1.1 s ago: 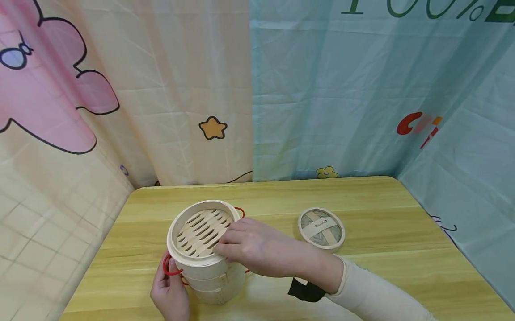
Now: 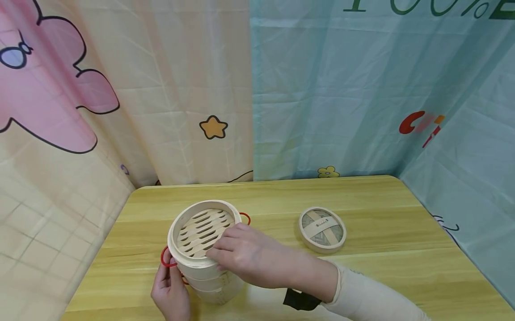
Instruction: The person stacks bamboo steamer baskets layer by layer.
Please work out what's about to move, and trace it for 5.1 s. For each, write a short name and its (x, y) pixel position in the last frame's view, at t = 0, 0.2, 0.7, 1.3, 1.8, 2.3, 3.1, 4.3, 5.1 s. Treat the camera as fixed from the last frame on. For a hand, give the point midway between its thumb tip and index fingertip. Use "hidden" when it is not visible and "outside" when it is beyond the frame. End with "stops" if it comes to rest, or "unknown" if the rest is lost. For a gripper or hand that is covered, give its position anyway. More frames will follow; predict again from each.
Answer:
round woven bamboo steamer lid: (323, 228) (323, 228) (323, 228) (323, 228) (323, 228) (323, 228) (325, 230) (310, 194) (228, 215)
left hand: (169, 254) (169, 256) (169, 254) (169, 253) (151, 247) (162, 241) stops
right hand: (211, 266) (210, 264) (209, 263) (207, 262) (265, 227) (316, 216) (318, 228) (292, 185) (217, 199)

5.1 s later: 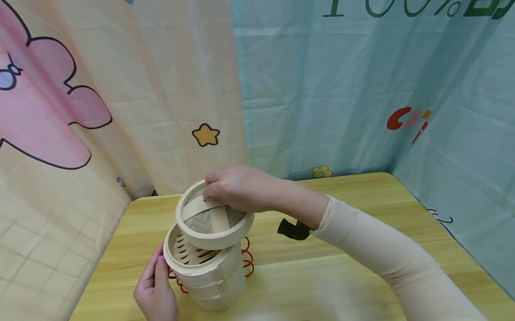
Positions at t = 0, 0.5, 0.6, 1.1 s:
round woven bamboo steamer lid: (214, 213) (197, 231) (197, 232) hidden
right hand: (210, 203) (192, 219) (191, 220) unknown

